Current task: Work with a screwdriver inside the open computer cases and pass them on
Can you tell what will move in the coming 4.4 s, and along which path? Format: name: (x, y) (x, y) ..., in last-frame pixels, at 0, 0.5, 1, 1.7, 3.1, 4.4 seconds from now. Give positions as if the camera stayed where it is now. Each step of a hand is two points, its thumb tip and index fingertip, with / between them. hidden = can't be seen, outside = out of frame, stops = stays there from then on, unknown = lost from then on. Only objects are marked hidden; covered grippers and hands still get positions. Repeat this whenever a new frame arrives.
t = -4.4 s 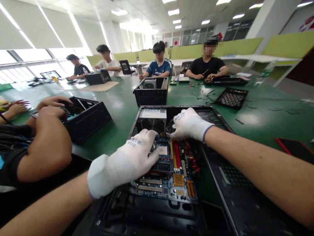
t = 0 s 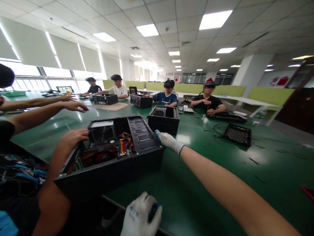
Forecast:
black computer case with blue motherboard: (114, 156) (104, 132) stops
black computer case with yellow-labelled power supply: (164, 120) (162, 119) (163, 122) (182, 157) (209, 206) (210, 210)
dark blue CPU fan: hidden hidden hidden (177, 149) (177, 149) (200, 172)
right hand: (156, 131)/(157, 138) (165, 125)/(168, 118) (164, 126)/(168, 122) (192, 180)/(199, 176) outside (205, 182)/(206, 181)

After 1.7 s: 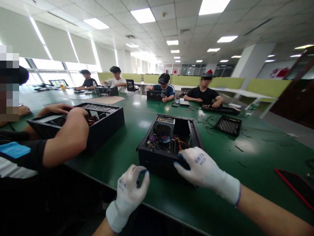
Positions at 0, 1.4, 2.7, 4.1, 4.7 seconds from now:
black computer case with yellow-labelled power supply: (170, 146) (186, 183) (190, 187) stops
dark blue CPU fan: (164, 138) (164, 138) (184, 157) hidden hidden
left hand: (146, 173)/(145, 172) (183, 213)/(175, 219) (183, 213)/(174, 216) (175, 170)/(176, 162) (171, 171)/(171, 163)
right hand: (175, 164)/(182, 161) outside/(213, 216) (188, 166)/(189, 165) (191, 148)/(193, 147) (193, 149)/(193, 147)

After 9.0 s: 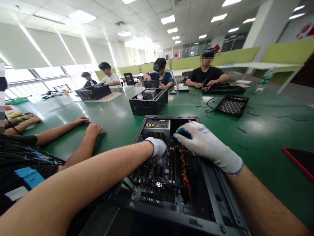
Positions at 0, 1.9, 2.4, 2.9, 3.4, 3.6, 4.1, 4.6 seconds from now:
black computer case with yellow-labelled power supply: (149, 102) (142, 105) (151, 130) (169, 158) (174, 174) (176, 177) stops
round CPU cooler with white grille: hidden hidden (159, 155) (159, 155) (159, 155) (159, 155) (164, 153) (177, 151)
right hand: (175, 134)/(178, 134) (144, 107)/(149, 103) (154, 138)/(162, 135) (189, 216)/(189, 200) outside/(211, 216) (174, 185)/(179, 165) (161, 161)/(166, 145) (175, 158)/(181, 151)

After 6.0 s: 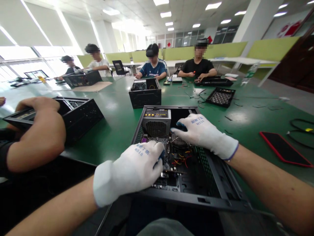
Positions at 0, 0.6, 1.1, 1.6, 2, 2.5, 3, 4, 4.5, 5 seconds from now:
black computer case with yellow-labelled power supply: (174, 157) (174, 157) (174, 157) (174, 157) (174, 157) (174, 157) (174, 157) (97, 128) (70, 117) (70, 117)
left hand: (159, 158)/(159, 156) (156, 150)/(161, 139) (160, 146)/(164, 141) (159, 147)/(163, 141) (159, 147)/(164, 141) (158, 150)/(162, 143) (168, 139)/(166, 135) (134, 172)/(139, 169) (136, 154)/(137, 155) unknown
right hand: (172, 130)/(181, 127) (175, 127)/(179, 126) (176, 129)/(179, 125) (176, 129)/(179, 128) (176, 129)/(179, 129) (175, 130)/(180, 129) (204, 132)/(208, 119) unknown

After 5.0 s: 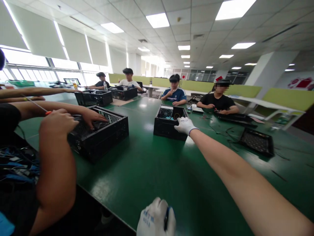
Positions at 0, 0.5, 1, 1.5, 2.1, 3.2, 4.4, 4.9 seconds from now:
black computer case with green motherboard: (171, 123) (184, 151) (219, 206) outside stops
CPU fan with turquoise blades: hidden (186, 144) (186, 144) (186, 144) (203, 191) (222, 179) (222, 181) (220, 181)
right hand: (175, 127)/(178, 122) (194, 163)/(200, 160) outside outside (227, 217)/(224, 217) (233, 198)/(234, 190) (238, 195)/(233, 185) (238, 198)/(233, 188)

